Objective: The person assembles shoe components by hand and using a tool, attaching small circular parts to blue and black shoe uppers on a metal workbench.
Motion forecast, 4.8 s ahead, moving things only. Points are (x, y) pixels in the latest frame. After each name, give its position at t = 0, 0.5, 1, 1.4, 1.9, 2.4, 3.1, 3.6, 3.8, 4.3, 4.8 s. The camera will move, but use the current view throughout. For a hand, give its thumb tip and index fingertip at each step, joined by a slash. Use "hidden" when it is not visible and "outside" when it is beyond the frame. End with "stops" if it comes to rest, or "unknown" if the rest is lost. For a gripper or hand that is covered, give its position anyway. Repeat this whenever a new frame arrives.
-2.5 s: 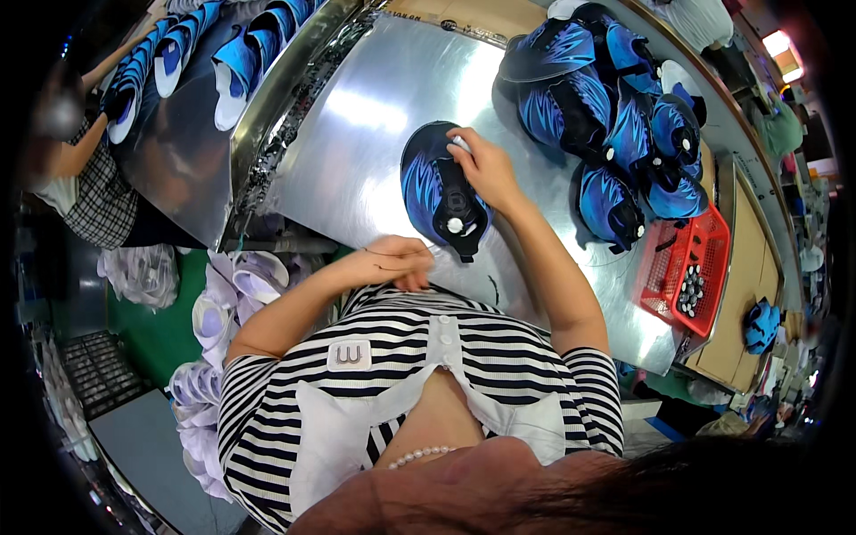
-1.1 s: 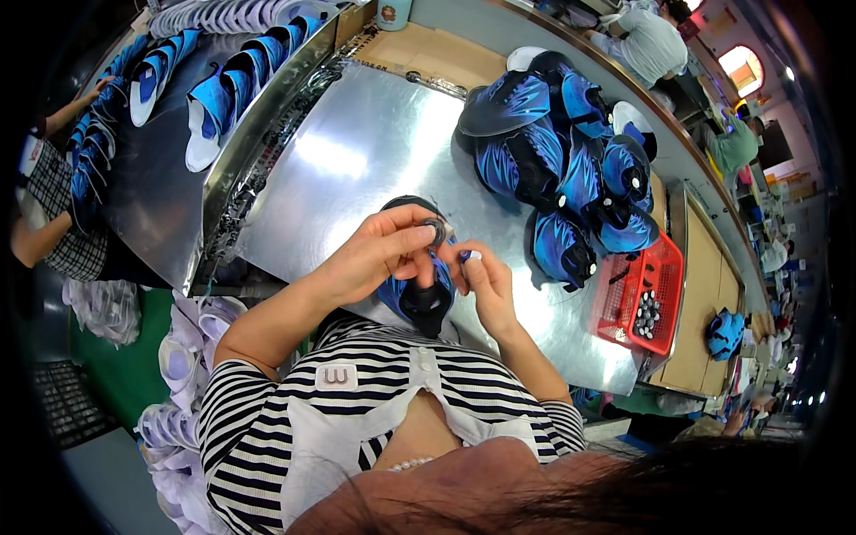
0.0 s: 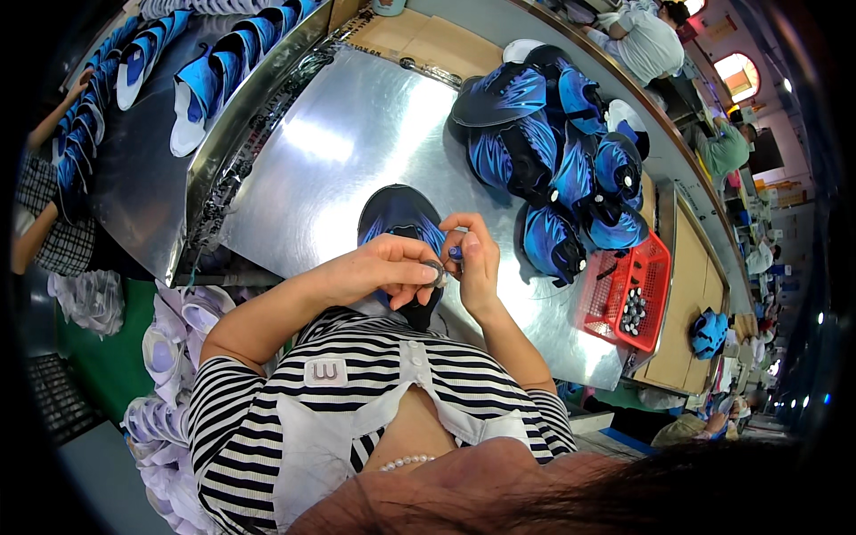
blue and black shoe upper: (400, 230) (400, 230) (400, 230) (400, 230) (400, 230) (400, 230) (408, 270) (404, 264) (402, 265) (401, 266) (403, 253)
small white and blue lighter: (456, 251) (456, 255) (464, 250) (462, 300) (426, 246) (481, 270) (452, 278) (434, 283) (435, 286) (434, 291) (421, 291)
small round lacing dial: (436, 273) (425, 258) (423, 246) (406, 205) (422, 169) (398, 160) (408, 221) (413, 251) hidden hidden hidden
left hand: (433, 270)/(434, 281) (421, 257)/(429, 264) (416, 244)/(428, 245) (398, 199)/(406, 209) (423, 179)/(428, 175) (395, 159)/(402, 154) (394, 210)/(411, 215) (406, 238)/(416, 248) (409, 252)/(414, 257) (410, 265)/(412, 261) (402, 289)/(405, 262)
right hand: (472, 232)/(445, 229) (473, 235)/(444, 233) (456, 248)/(441, 242) (436, 293)/(428, 296) (407, 245)/(402, 230) (458, 261)/(457, 236) (428, 301)/(413, 261) (431, 289)/(431, 268) (430, 288)/(434, 272) (425, 286)/(430, 270) (414, 282)/(412, 265)

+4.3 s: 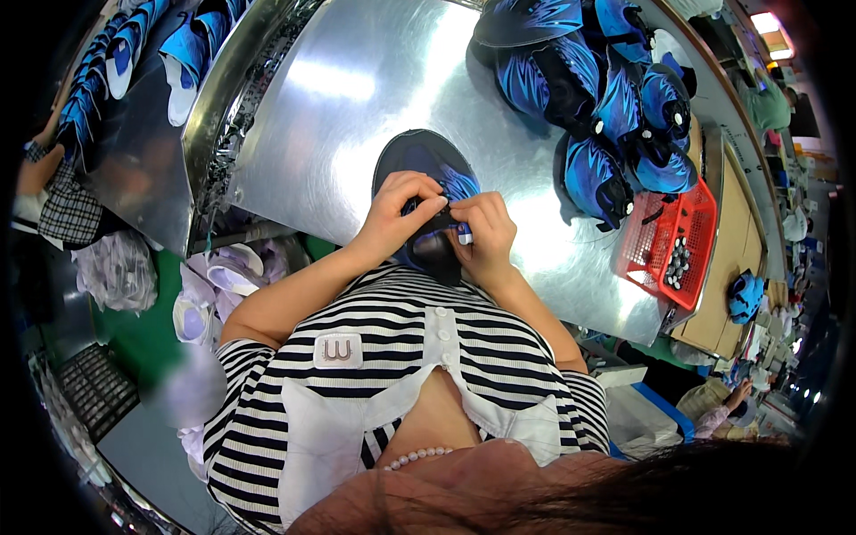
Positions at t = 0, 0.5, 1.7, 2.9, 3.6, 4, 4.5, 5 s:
blue and black shoe upper: (425, 207) (427, 193) (288, 55) stops
blue and black shoe upper: (531, 19) (531, 19) (402, 156) (369, 174) stops
small white and blue lighter: (464, 234) (448, 235) (432, 148) (478, 171) (469, 190) stops
small round lacing dial: hidden hidden hidden (421, 138) (447, 207) (449, 207) (443, 194) (431, 158)
left hand: (435, 206)/(437, 201) (427, 234)/(430, 203) (404, 188)/(419, 115) (412, 144)/(430, 141) (443, 205)/(448, 218) (443, 205)/(448, 217) (435, 193)/(449, 200) (416, 154)/(431, 159)
right hand: (454, 229)/(458, 212) (441, 225)/(438, 206) (439, 151)/(436, 139) (465, 182)/(446, 154) (483, 168)/(457, 161) (483, 170)/(457, 164) (486, 172)/(457, 167) (454, 189)/(444, 180)

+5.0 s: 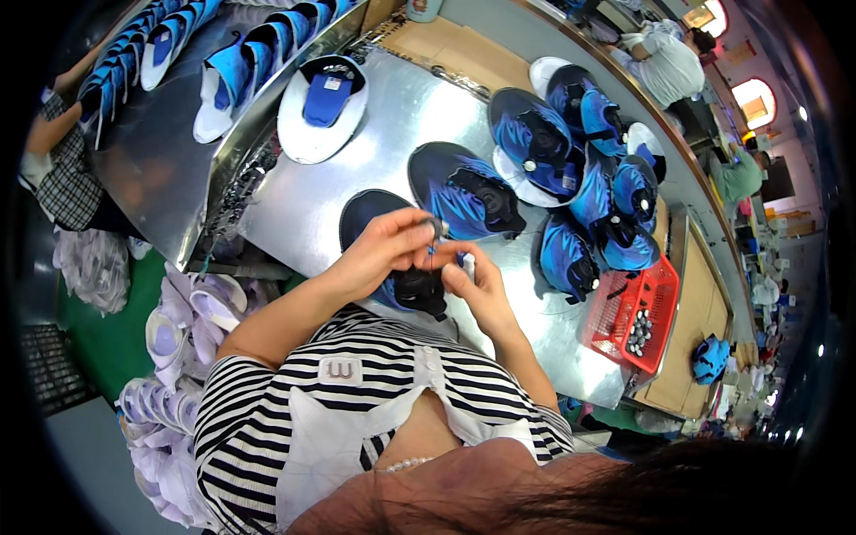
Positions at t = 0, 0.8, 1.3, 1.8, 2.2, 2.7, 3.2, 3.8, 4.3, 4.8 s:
blue and black shoe upper: (395, 261) (395, 261) (430, 255) (418, 264) (410, 260) (422, 254) (424, 271) (347, 119) (405, 207) (392, 241)
small white and blue lighter: (467, 263) (437, 269) (463, 295) (446, 297) (426, 281) (446, 295) (477, 259) (509, 211) (488, 183) (483, 235)
small round lacing dial: (437, 229) (433, 189) (407, 221) (413, 251) (414, 254) hidden hidden hidden hidden hidden
left hand: (426, 224)/(436, 230) (434, 184)/(437, 192) (399, 220)/(411, 217) (405, 238)/(418, 247) (407, 242)/(418, 246) (423, 290)/(425, 260) (423, 281)/(427, 234) (312, 93)/(315, 83) (354, 202)/(363, 182) (345, 227)/(352, 202)
right hand: (454, 258)/(444, 250) (414, 263)/(407, 256) (465, 297)/(452, 262) (435, 305)/(436, 263) (426, 296)/(428, 272) (436, 288)/(437, 267) (448, 257)/(453, 232) (493, 207)/(507, 186) (457, 178)/(445, 171) (439, 244)/(439, 223)

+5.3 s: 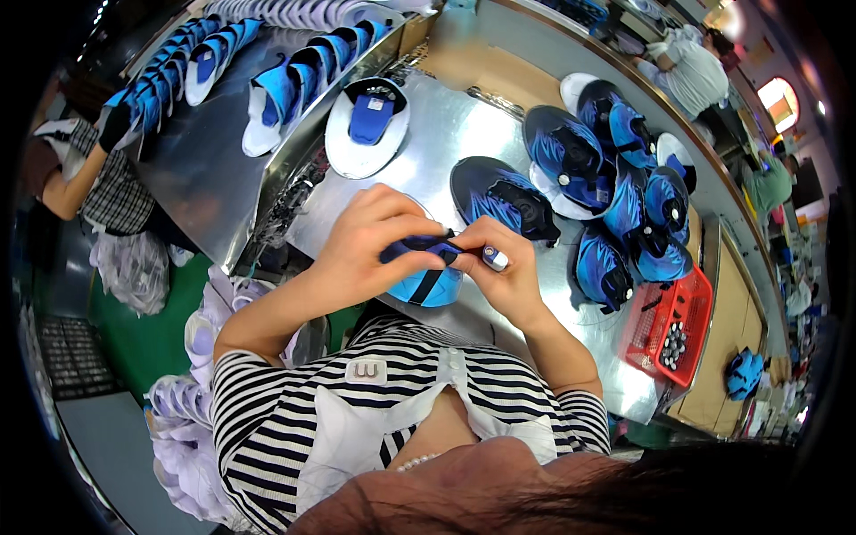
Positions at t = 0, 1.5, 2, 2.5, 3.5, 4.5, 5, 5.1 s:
blue and black shoe upper: (421, 265) (390, 111) stops
blue and black shoe upper: (502, 202) (456, 206) (472, 213) (460, 241) stops
blue and black shoe upper: (563, 144) (519, 148) (495, 152) stops
small white and blue lighter: (495, 258) (543, 179) (562, 206) (510, 262) (515, 252) (517, 265) (482, 246) (482, 256)
small round lacing dial: hidden hidden (527, 265) (476, 216) (496, 255) (484, 219) (477, 193) (469, 189)
left hand: (429, 269)/(433, 239) (479, 278)/(514, 261) (509, 270)/(526, 256) (469, 218)/(479, 220) (493, 250)/(492, 263) (479, 219)/(485, 224) (474, 200)/(480, 200) (467, 195)/(473, 198)
right hand: (459, 258)/(459, 244) (541, 179)/(544, 161) (542, 205)/(548, 189) (498, 267)/(492, 241) (530, 235)/(507, 228) (509, 252)/(498, 243) (464, 249)/(454, 239) (458, 247)/(450, 244)

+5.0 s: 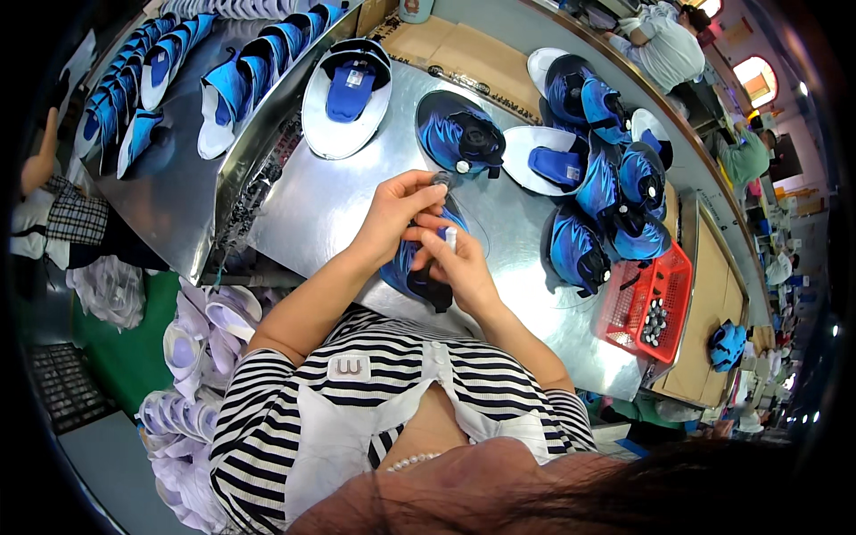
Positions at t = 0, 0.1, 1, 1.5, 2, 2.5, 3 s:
blue and black shoe upper: (425, 257) (425, 257) (423, 240) (421, 238) (433, 234) (440, 239) (445, 240)
small white and blue lighter: (449, 238) (450, 249) (456, 272) (461, 276) (457, 273) (462, 262) (478, 232)
small round lacing dial: (441, 182) (433, 178) (421, 218) (435, 241) hidden hidden hidden
left hand: (439, 190)/(445, 189) (431, 184)/(437, 186) (408, 211)/(422, 214) (424, 233)/(433, 240) (438, 265)/(439, 244) (438, 271)/(439, 243) (443, 276)/(445, 264)
right hand: (430, 243)/(419, 232) (424, 241)/(415, 237) (457, 286)/(438, 253) (454, 272)/(456, 256) (453, 265)/(450, 249) (448, 257)/(449, 239) (454, 235)/(461, 216)

